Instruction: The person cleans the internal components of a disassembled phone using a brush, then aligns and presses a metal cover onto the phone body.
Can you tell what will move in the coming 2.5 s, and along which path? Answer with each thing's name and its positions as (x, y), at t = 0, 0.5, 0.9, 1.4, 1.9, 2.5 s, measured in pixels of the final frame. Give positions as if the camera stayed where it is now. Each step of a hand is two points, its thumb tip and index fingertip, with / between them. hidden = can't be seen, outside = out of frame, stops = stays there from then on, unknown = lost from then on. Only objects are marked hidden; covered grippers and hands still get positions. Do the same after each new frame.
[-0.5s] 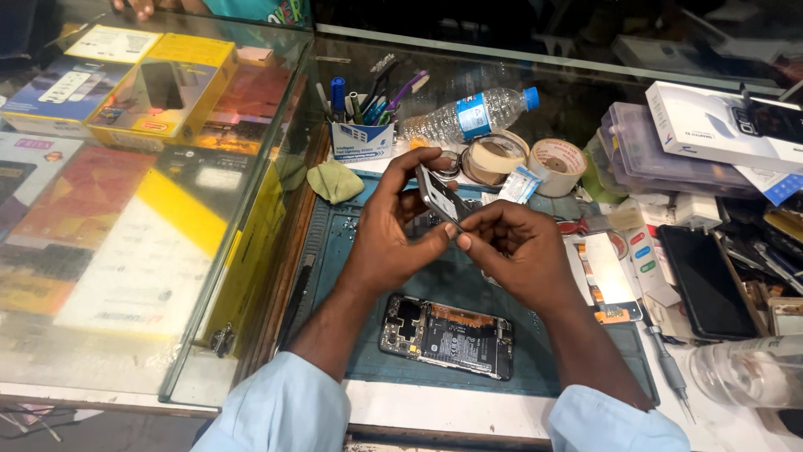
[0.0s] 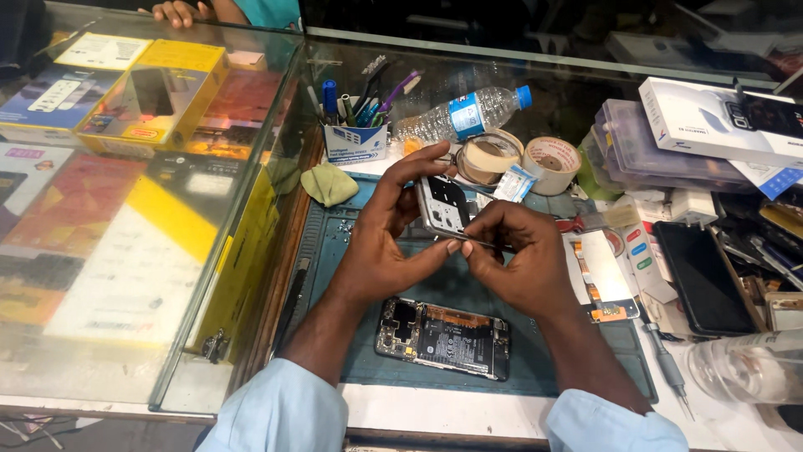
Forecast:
metal phone frame cover: (454, 215) (460, 223) (453, 221) (448, 247) (466, 360) (444, 442)
left hand: (453, 247)/(442, 167) (456, 256)/(451, 199) (453, 242)/(438, 190) (438, 214)/(422, 213) (421, 341)/(423, 314) (415, 421)/(415, 404)
right hand: (464, 250)/(471, 239) (466, 259)/(485, 255) (468, 245)/(468, 233) (474, 226)/(467, 215) (483, 332)/(477, 324) (462, 419)/(457, 405)

